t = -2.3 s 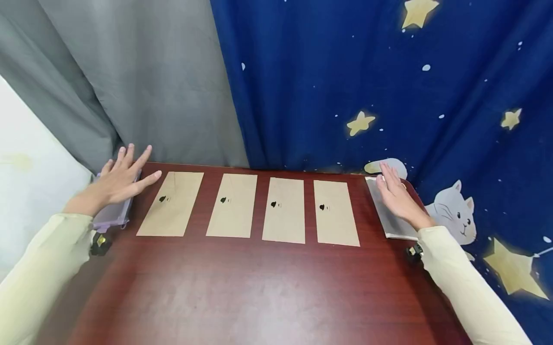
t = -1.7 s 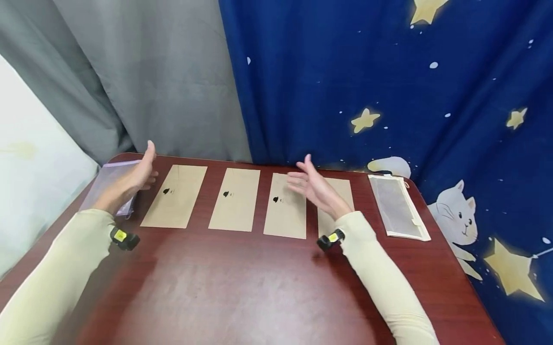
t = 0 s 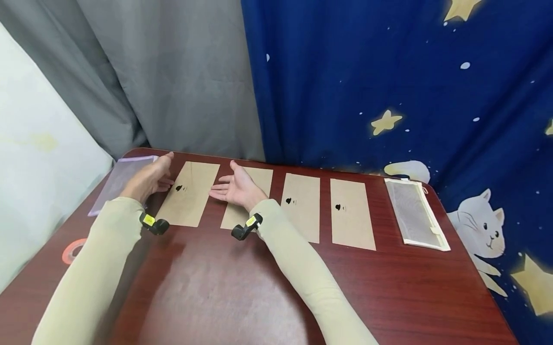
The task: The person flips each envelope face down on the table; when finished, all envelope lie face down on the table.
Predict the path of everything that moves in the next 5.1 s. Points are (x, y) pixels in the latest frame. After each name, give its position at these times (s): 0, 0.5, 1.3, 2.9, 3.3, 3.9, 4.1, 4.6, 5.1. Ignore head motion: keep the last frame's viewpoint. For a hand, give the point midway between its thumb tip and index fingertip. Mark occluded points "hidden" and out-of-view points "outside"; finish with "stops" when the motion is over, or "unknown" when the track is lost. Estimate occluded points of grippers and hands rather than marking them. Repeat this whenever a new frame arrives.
brown paper envelope: (190, 194) (190, 192) (192, 184) (192, 159) (197, 158) (193, 168) (196, 169) (191, 177) (191, 192)
left hand: (162, 164) (166, 166) (173, 169) unknown
right hand: (219, 170) (207, 179) (210, 182) (172, 183) (174, 177) (194, 161) (198, 162) (206, 173) (209, 194)

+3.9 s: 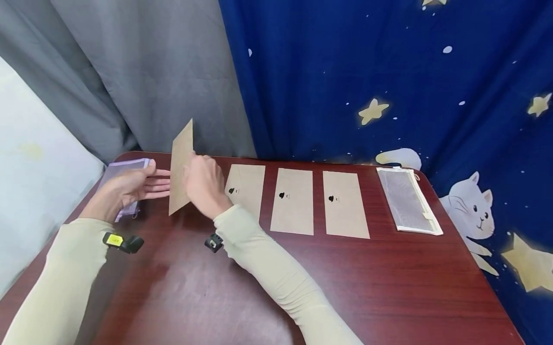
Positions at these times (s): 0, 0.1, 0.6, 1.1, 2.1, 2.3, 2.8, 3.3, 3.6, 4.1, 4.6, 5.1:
brown paper envelope: (182, 167) (185, 167) (182, 177) (183, 191) stops
brown paper envelope: (243, 196) (243, 196) (243, 196) (243, 196) (243, 196) (243, 196) (243, 196) (239, 194) (240, 195) (242, 185) (242, 185) (233, 168)
left hand: (163, 167) (163, 171) (159, 176) (159, 189) (180, 180) (203, 182) (212, 183) (213, 190) (214, 196) (217, 181) (220, 175) (219, 169)
right hand: (183, 160) (188, 161) (196, 172) (201, 192) (218, 175) (255, 185) (263, 193) (256, 194) (255, 196) (257, 190) (243, 183) (221, 187)

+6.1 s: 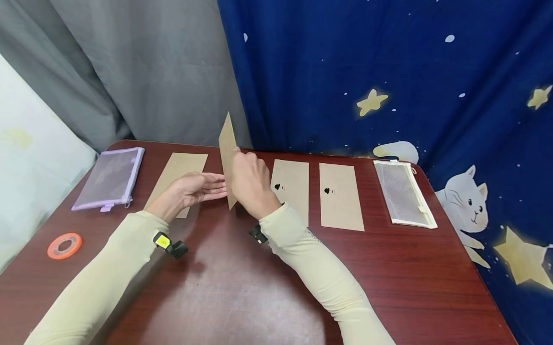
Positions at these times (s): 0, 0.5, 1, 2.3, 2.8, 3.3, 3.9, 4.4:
brown paper envelope: (229, 160) (236, 167) (235, 180) (235, 187) stops
left hand: (215, 178) (211, 174) (210, 182) (243, 180) (259, 177) (262, 181) stops
right hand: (230, 157) (250, 163) (251, 181) (305, 180) (317, 190) (314, 188) (302, 196) (303, 192)

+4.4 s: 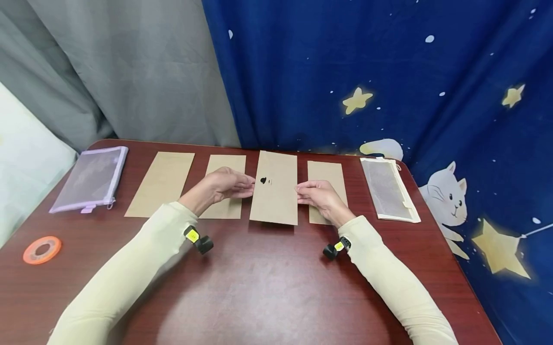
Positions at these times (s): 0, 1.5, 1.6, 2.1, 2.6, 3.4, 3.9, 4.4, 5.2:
brown paper envelope: (276, 188) (266, 160) (271, 152) (275, 159) (273, 160) (276, 163) (276, 174) (274, 182) (273, 190)
left hand: (248, 182) (255, 159) (254, 161) (262, 175) (254, 174) (249, 170) (250, 178) (250, 186) (250, 194)
right hand: (291, 190) (260, 177) (263, 172) (273, 164) (281, 152) (292, 163) (291, 175) (288, 183) (287, 191)

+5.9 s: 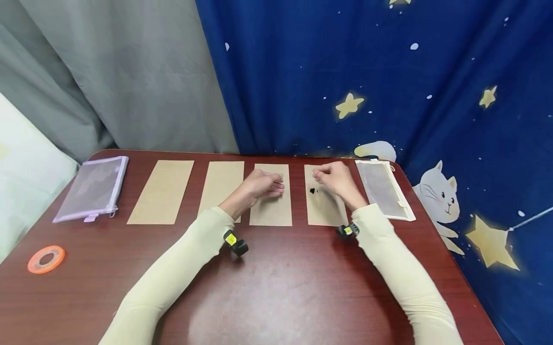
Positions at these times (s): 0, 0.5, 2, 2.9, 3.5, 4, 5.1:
brown paper envelope: (325, 195) (325, 195) (321, 184) (319, 183) (316, 169) (313, 167) (323, 168)
left hand: (277, 179) (296, 178) (296, 177) (298, 170) (303, 166) (304, 163) (301, 180)
right hand: (310, 173) (346, 184) (335, 181) (333, 179) (309, 189) (313, 186) (333, 167)

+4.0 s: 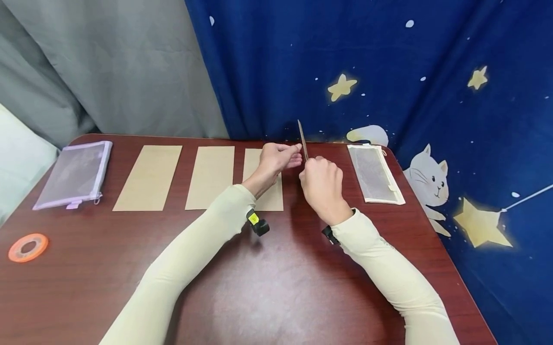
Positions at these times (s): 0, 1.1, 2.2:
brown paper envelope: (304, 153) (314, 154) (310, 174)
left hand: (295, 149) (292, 167) (287, 178)
right hand: (304, 173) (325, 153) (324, 176)

